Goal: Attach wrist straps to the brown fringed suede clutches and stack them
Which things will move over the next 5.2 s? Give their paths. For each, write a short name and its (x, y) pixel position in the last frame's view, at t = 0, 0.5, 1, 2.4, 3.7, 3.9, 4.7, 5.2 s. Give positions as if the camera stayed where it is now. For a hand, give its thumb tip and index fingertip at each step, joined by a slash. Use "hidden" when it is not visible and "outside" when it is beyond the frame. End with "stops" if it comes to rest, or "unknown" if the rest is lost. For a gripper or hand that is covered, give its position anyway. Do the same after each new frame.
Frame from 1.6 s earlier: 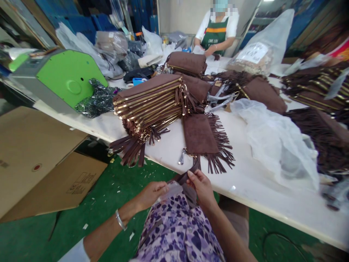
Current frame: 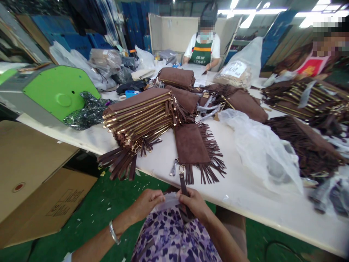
clear plastic sleeve: (168, 201) (172, 201) (170, 201) (161, 203) (159, 206) (160, 205) (158, 207) (156, 208)
brown wrist strap: (184, 195) (185, 193) (187, 197) (176, 188) (164, 196) (164, 199) (161, 202) (158, 205)
left hand: (166, 197)/(159, 207) (172, 197)/(168, 200) (167, 197)/(165, 202) (161, 197)/(159, 203) (172, 183)/(171, 189) (174, 180)/(173, 188) (166, 183)/(168, 186) (167, 187)/(169, 185)
right hand: (179, 197)/(179, 198) (179, 195)/(178, 195) (185, 189)/(184, 201) (173, 188)/(175, 189) (177, 191)/(175, 195) (176, 188)/(172, 192) (174, 194)/(171, 190) (173, 189)/(171, 190)

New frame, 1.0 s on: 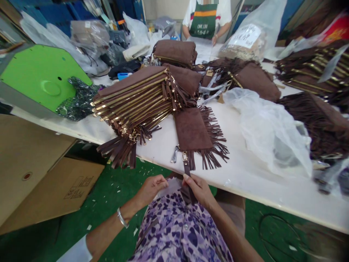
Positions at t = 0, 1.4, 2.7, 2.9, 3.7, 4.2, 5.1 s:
clear plastic sleeve: (171, 187) (163, 189) (160, 191) (161, 191) (159, 193) stops
brown wrist strap: (188, 183) (177, 175) (165, 182) (165, 185) (162, 188) stops
left hand: (168, 184)/(166, 188) (162, 184)/(161, 189) (172, 171)/(172, 175) (175, 167)/(174, 174) (166, 170)/(169, 173) (168, 175)/(170, 172) (169, 172)/(168, 177)
right hand: (186, 175)/(185, 187) (174, 175)/(176, 176) (178, 178)/(176, 181) (176, 175)/(173, 178) (175, 180)/(172, 177) (174, 175)/(172, 176) (174, 167)/(172, 170)

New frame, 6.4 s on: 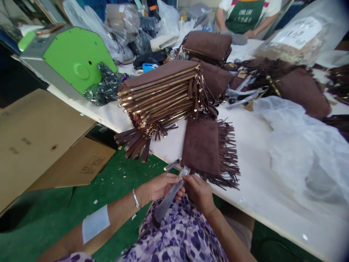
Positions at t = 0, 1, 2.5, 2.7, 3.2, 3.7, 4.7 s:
left hand: (180, 180)/(183, 185) (180, 190)/(183, 194) (175, 200)/(178, 192) (172, 202)/(179, 194) (174, 199)/(180, 193) (177, 186)/(181, 191) (179, 189)/(178, 195)
right hand: (187, 183)/(183, 180) (188, 188)/(182, 188) (180, 188)/(181, 191) (177, 188)/(180, 190) (182, 191)/(177, 187) (182, 188)/(180, 191) (180, 187)/(180, 189)

